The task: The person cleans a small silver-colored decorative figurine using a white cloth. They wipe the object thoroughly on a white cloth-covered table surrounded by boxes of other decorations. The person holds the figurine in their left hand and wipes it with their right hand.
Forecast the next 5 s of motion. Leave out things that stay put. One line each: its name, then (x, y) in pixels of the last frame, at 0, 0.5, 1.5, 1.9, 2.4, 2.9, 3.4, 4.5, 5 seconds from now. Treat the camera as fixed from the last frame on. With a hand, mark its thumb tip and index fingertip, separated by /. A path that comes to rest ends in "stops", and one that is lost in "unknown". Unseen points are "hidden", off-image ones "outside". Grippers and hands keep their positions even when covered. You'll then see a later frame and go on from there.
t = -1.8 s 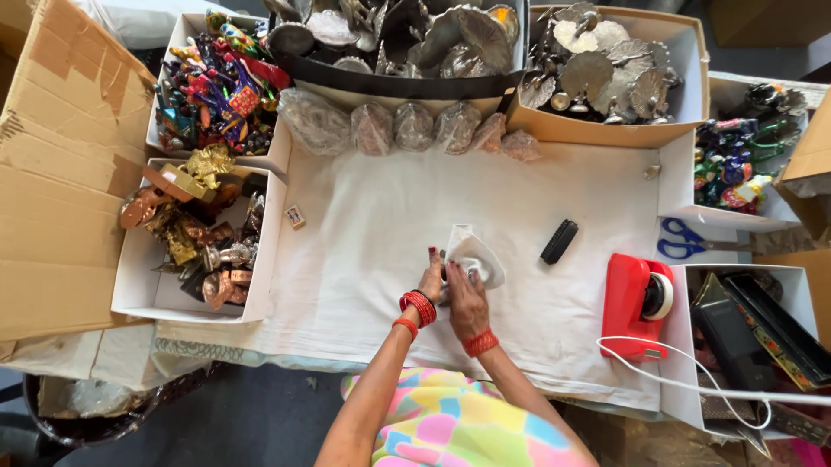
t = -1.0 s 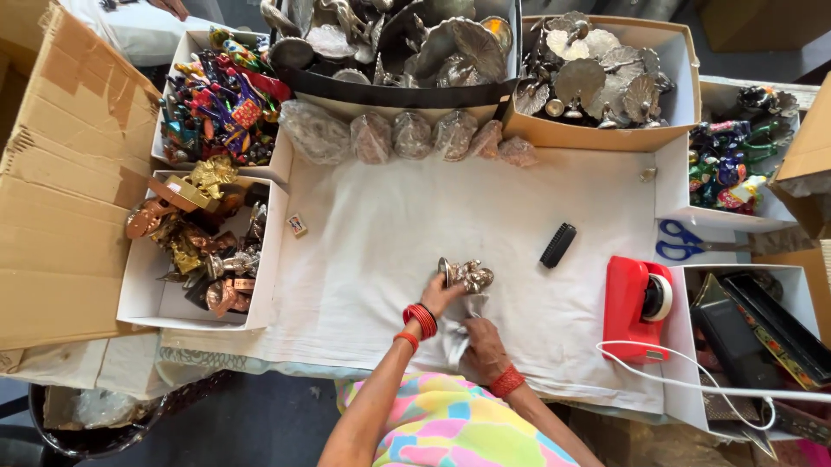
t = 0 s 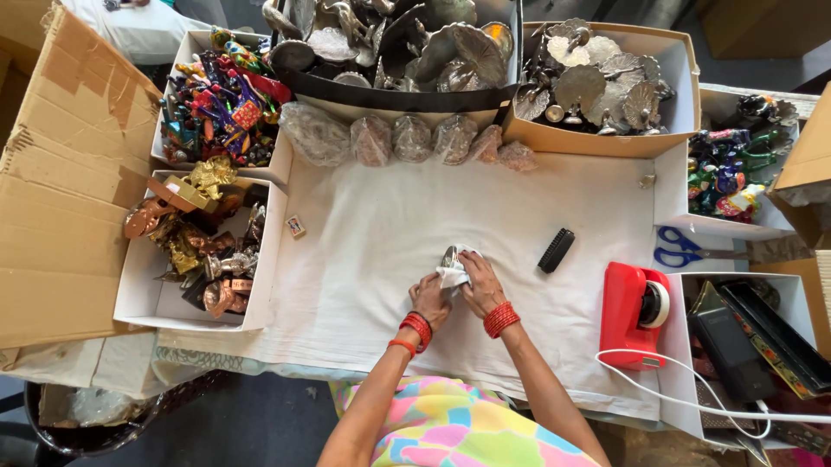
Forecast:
small silver figurine: (451, 262) (452, 287) (452, 278) (450, 297) (446, 305) (445, 280) (446, 293) (455, 289) (462, 287)
white wiping cloth: (456, 272) (456, 266) (473, 280) (455, 268) (455, 276) (466, 286) (456, 276) (478, 291) (469, 300)
left hand: (444, 301)/(450, 277) (450, 276)/(454, 274) (447, 290)/(456, 299) (444, 305)/(455, 291) (442, 306)/(448, 296) (444, 295)/(456, 290) (444, 303)/(449, 297) stops
right hand: (463, 283)/(460, 254) (466, 286)/(462, 261) (466, 319)/(458, 287) (462, 272)/(462, 274) (461, 280)/(458, 272) (461, 309)/(455, 283) (463, 268)/(465, 270) (492, 298)/(492, 278) (483, 304)/(478, 283)

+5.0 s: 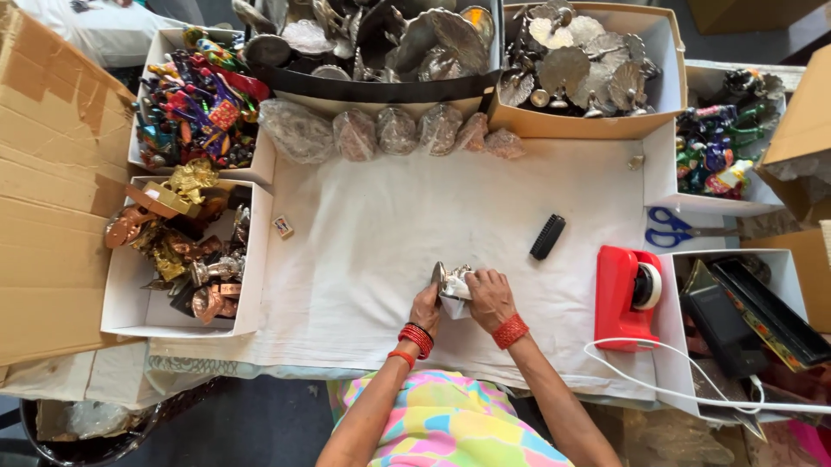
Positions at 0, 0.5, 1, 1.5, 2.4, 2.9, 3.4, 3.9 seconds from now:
white wiping cloth: (458, 293) (473, 293) (485, 308) (469, 261) (499, 296) (470, 247) (464, 275) (469, 254)
left hand: (432, 299)/(442, 286) (435, 297)/(445, 286) (444, 293)/(440, 284) (444, 290)/(437, 285) (442, 287)/(436, 278) stops
right hand: (472, 297)/(467, 276) (487, 291)/(485, 277) (498, 315)/(502, 293) (476, 267)/(483, 255) (497, 311)/(510, 296) (478, 251)/(483, 241) (468, 301)/(465, 278) (478, 263)/(483, 247)

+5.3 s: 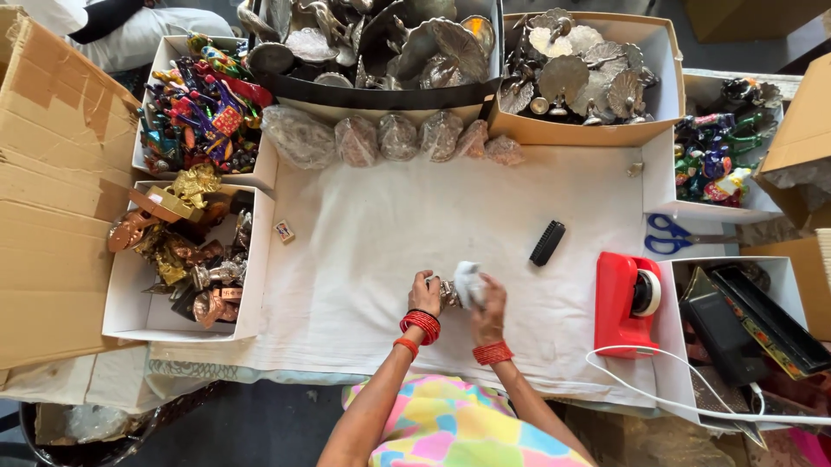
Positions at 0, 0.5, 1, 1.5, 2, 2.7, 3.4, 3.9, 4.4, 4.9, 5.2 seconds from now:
small silver figurine: (448, 293) (450, 289) (456, 293) (460, 292) (456, 293) (454, 290) (453, 278) (451, 275) (444, 287) stops
white wiping cloth: (469, 283) (469, 280) (481, 296) (502, 269) (482, 296) (482, 285) (480, 291) (447, 278) (457, 283) (472, 282) (468, 283)
right hand: (484, 294)/(493, 274) (477, 307)/(472, 284) (478, 312)/(492, 297) (498, 282)/(511, 271) (475, 308)/(499, 293) (474, 297)/(494, 284) (479, 302)/(494, 288) (455, 294)/(449, 278) (464, 297)/(454, 284) (486, 291)/(471, 281) (478, 300)/(463, 291)

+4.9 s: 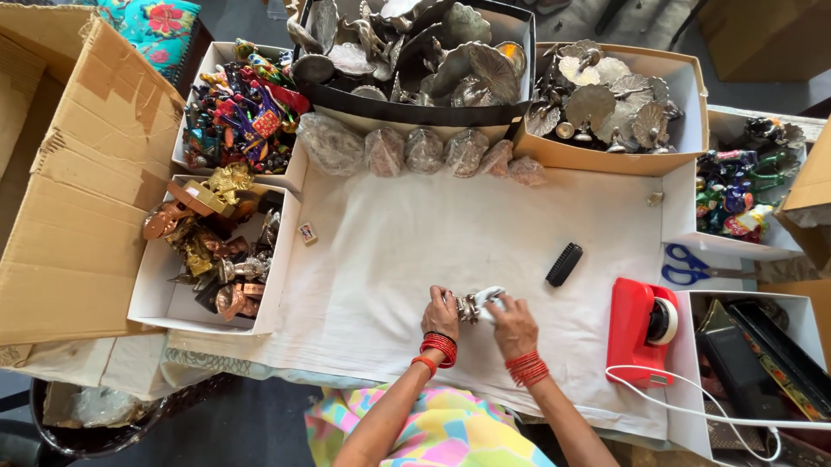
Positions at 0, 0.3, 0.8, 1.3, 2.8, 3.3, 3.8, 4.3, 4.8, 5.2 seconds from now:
small silver figurine: (466, 307) (463, 309) (460, 310) (471, 310) (474, 312) (449, 293) (449, 288) (449, 285) (462, 285) (447, 281)
white wiping cloth: (488, 302) (483, 303) (478, 310) (512, 296) (502, 341) (459, 293) (454, 287) (452, 277) (470, 298) (452, 274)
right hand: (501, 313)/(487, 301) (493, 321)/(478, 311) (495, 324)/(480, 316) (523, 317)/(516, 294) (510, 353)/(505, 331) (463, 311)/(471, 293) (458, 305)/(456, 285) (458, 291)/(454, 275) (466, 329)/(457, 302) (455, 284)/(451, 266)

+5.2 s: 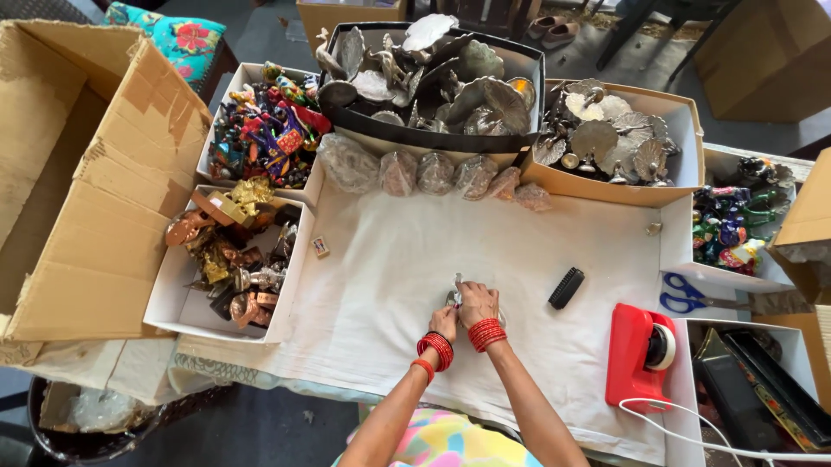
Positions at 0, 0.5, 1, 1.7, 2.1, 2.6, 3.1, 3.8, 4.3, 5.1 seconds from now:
small silver figurine: (453, 298) (476, 314) (461, 300) (458, 292) (457, 294) (474, 304) (472, 297) (480, 299) (465, 301) (466, 289)
white wiping cloth: (460, 291) (477, 341) (475, 301) (476, 294) (474, 296) (485, 338) (482, 325) (459, 291) (485, 315) (479, 288)
left hand: (456, 305)/(457, 318) (460, 298)/(461, 312) (466, 300)/(466, 305) (460, 296)/(461, 302) (456, 295)/(459, 308) (458, 295)/(459, 306) (464, 305)/(456, 306) (447, 287)/(453, 291) (452, 286)/(460, 292) (457, 303)/(467, 288)
right hand: (462, 301)/(458, 283) (464, 370)/(463, 350) (462, 321)/(465, 296) (475, 322)/(470, 296) (466, 288)/(466, 281) (461, 357)/(455, 338) (489, 345)/(486, 325) (465, 318)/(461, 292) (492, 339)/(492, 314) (473, 319)/(472, 289)

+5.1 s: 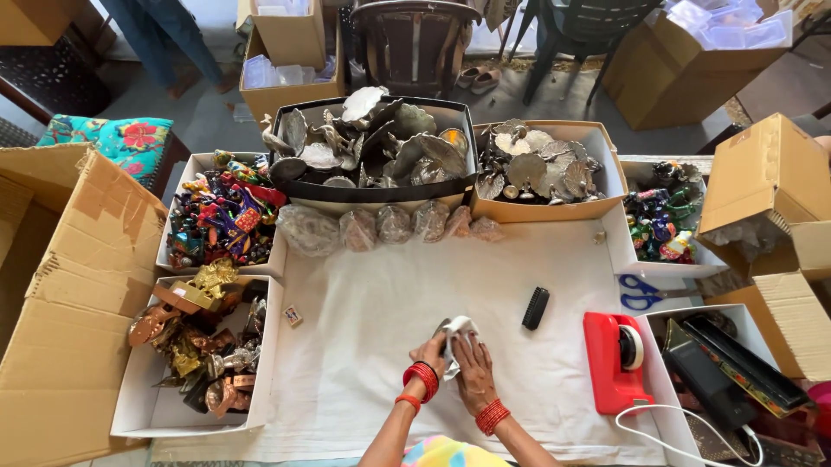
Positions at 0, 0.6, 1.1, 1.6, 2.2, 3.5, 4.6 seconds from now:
small silver figurine: (447, 337) (433, 343) (429, 339) stops
white wiping cloth: (458, 335) (444, 327) (444, 349) (437, 332) (439, 339) (438, 333) (443, 331)
left hand: (441, 354)/(448, 336) (428, 354)/(437, 344) (429, 359)/(429, 340) (422, 363)/(424, 335) (426, 357)/(422, 337) (421, 362)/(426, 339) (422, 364)/(422, 341)
right hand: (458, 368)/(452, 338) (444, 338)/(447, 324) (439, 319)/(441, 319) (435, 338)/(440, 326) (434, 361)/(433, 334) (433, 339)/(432, 332) (431, 353)/(432, 332)

